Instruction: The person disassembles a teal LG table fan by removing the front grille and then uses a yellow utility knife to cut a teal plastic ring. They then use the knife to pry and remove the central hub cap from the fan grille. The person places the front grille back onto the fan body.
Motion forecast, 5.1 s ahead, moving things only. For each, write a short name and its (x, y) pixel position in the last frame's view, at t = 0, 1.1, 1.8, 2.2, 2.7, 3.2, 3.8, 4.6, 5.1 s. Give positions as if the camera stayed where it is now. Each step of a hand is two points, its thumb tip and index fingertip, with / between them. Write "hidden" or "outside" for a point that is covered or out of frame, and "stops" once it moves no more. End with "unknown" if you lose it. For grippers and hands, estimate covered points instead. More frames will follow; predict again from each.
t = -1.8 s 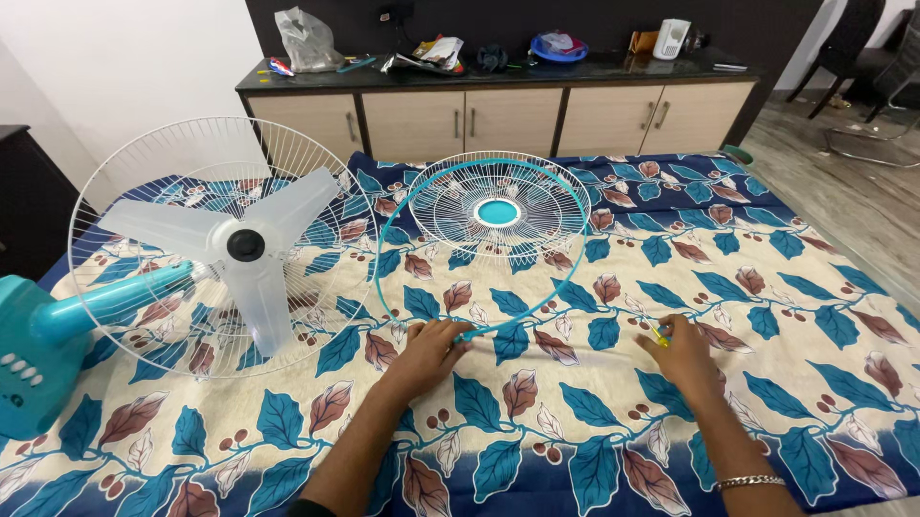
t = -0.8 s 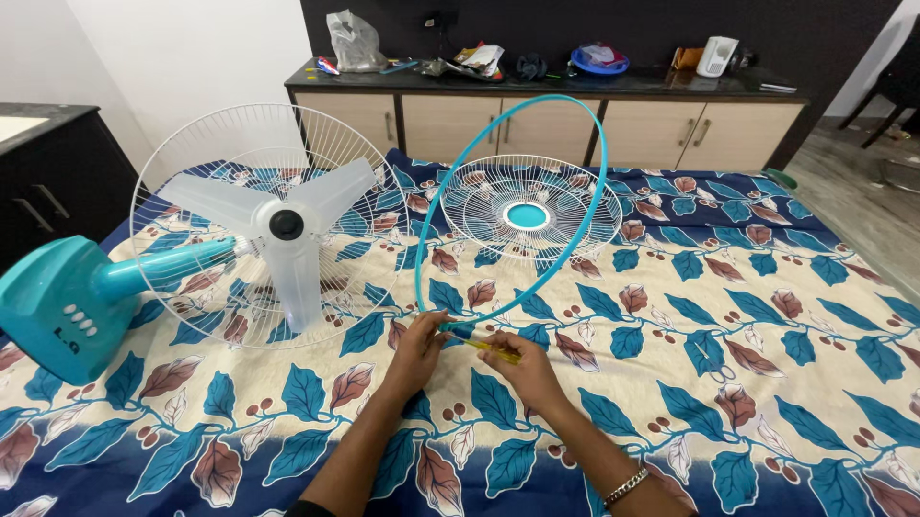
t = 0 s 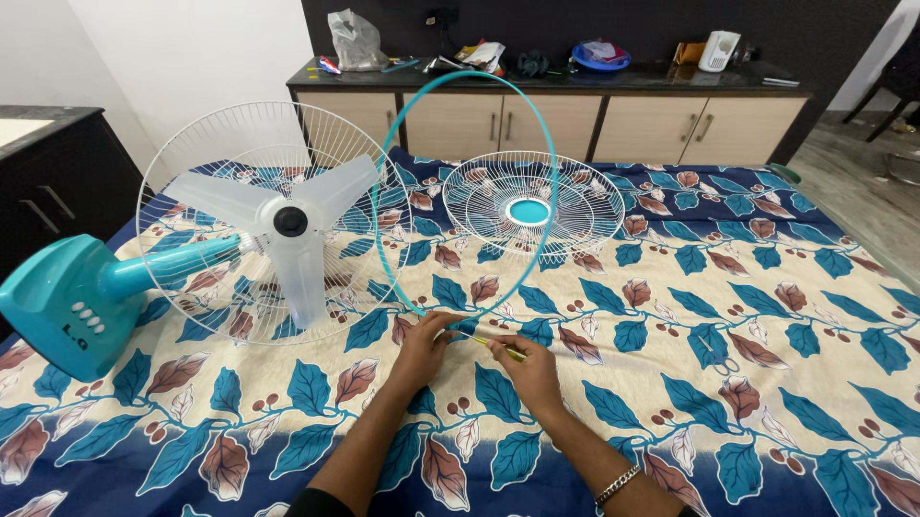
teal plastic ring: (466, 198) (509, 244) (497, 252) (498, 251) (500, 254) (502, 252) (502, 251) (488, 246) (490, 246)
yellow-handled screwdriver-like tool: (505, 349) (507, 346) (515, 334) (512, 334) (513, 344) (517, 341) stops
left hand: (452, 335)/(461, 317) (453, 336)/(468, 321) (463, 343)/(472, 324) stops
right hand: (491, 344)/(492, 342) (492, 342)/(496, 344) (509, 331)/(517, 332) (518, 330)/(517, 333) (518, 337)/(523, 342) (509, 343)/(511, 340) (510, 332)/(516, 330) (510, 334)/(517, 336) (514, 337)/(521, 337)

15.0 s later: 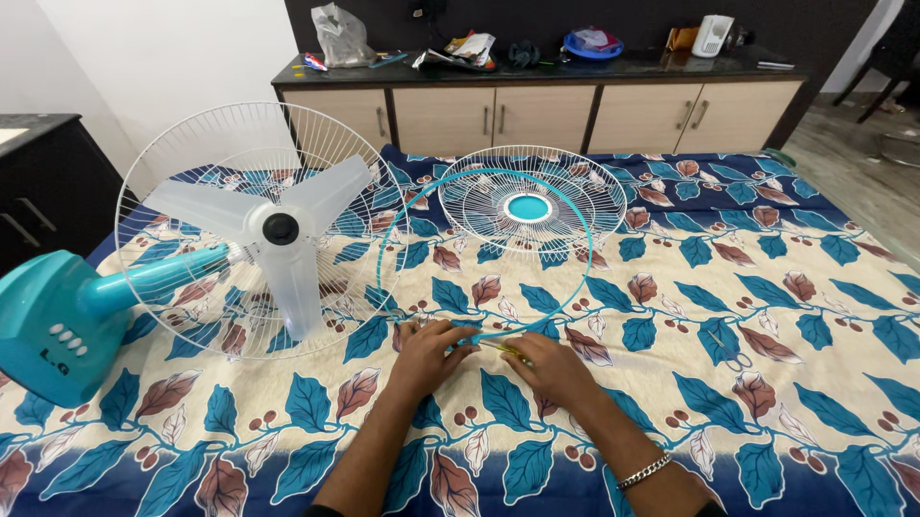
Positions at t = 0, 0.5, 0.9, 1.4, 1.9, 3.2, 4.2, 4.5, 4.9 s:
teal plastic ring: (484, 253) (480, 256) (478, 256) (479, 258) (477, 255) (423, 185) (492, 203) stops
yellow-handled screwdriver-like tool: (512, 352) (514, 353) (514, 352) (515, 353) (514, 352) (484, 333) (495, 327) (506, 325) (505, 326)
left hand: (476, 351)/(476, 334) (475, 353)/(475, 336) (474, 355)/(475, 337) (475, 358)/(477, 338) (473, 354)/(472, 333) (457, 337)/(463, 320) (464, 339)/(472, 323) stops
right hand: (506, 359)/(506, 345) (511, 360)/(510, 346) (509, 360)/(509, 347) (511, 361)/(509, 347) (501, 361)/(509, 347) (481, 349)/(484, 318) (504, 337)/(501, 308) (510, 331)/(516, 303) (516, 331)/(516, 306)

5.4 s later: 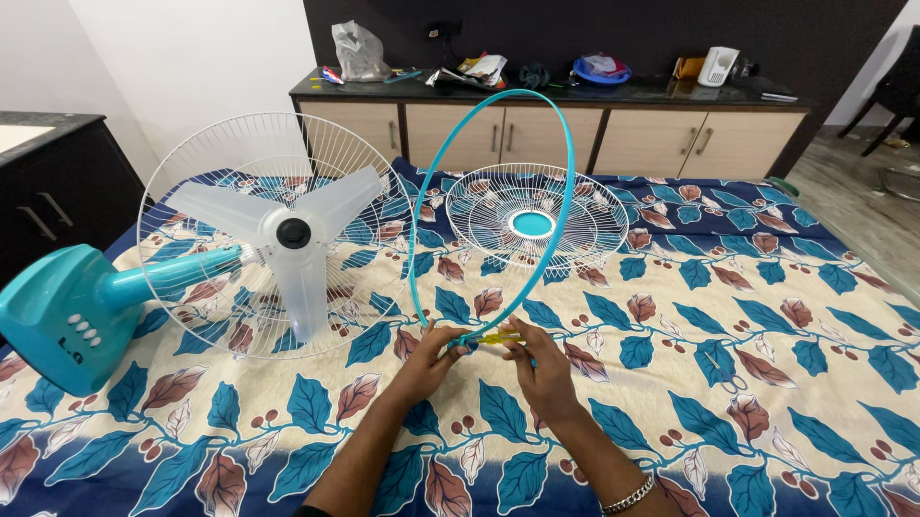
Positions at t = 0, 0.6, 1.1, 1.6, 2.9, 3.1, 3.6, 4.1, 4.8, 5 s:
teal plastic ring: (493, 214) (513, 235) (499, 255) (488, 260) (483, 268) stops
yellow-handled screwdriver-like tool: (500, 337) (501, 332) (517, 339) (514, 344) (519, 359) stops
left hand: (462, 347)/(469, 333) (467, 355)/(474, 339) (466, 351)/(467, 338) (468, 354)/(465, 341) (475, 362)/(476, 346) stops
right hand: (514, 345)/(510, 315) (509, 338)/(508, 306) (528, 338)/(525, 318) (527, 346)/(520, 338) (510, 372)/(515, 354) stops

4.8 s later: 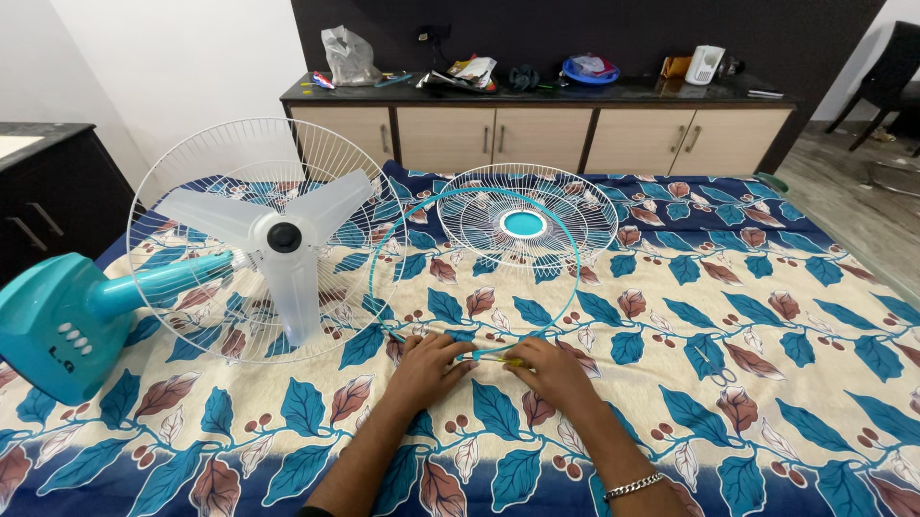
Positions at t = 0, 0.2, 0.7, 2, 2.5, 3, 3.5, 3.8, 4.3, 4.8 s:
yellow-handled screwdriver-like tool: (512, 363) (511, 361) (511, 359) (514, 369) (547, 354) (581, 396) stops
left hand: (472, 366)/(473, 350) (473, 366)/(472, 350) (473, 365)/(472, 348) (453, 373)/(445, 368) (449, 375)/(441, 371) (479, 355)/(471, 348) (477, 359)/(468, 335) (469, 367)/(465, 342) (462, 379)/(464, 361) (464, 377)/(461, 361)
right hand: (507, 371)/(507, 359) (506, 369)/(506, 353) (506, 370)/(506, 355) (504, 374)/(497, 340) (516, 376)/(545, 360) (487, 354)/(483, 353) (487, 352)/(479, 357) (487, 349)/(482, 348) (487, 366)/(487, 359) (488, 365)/(490, 360)

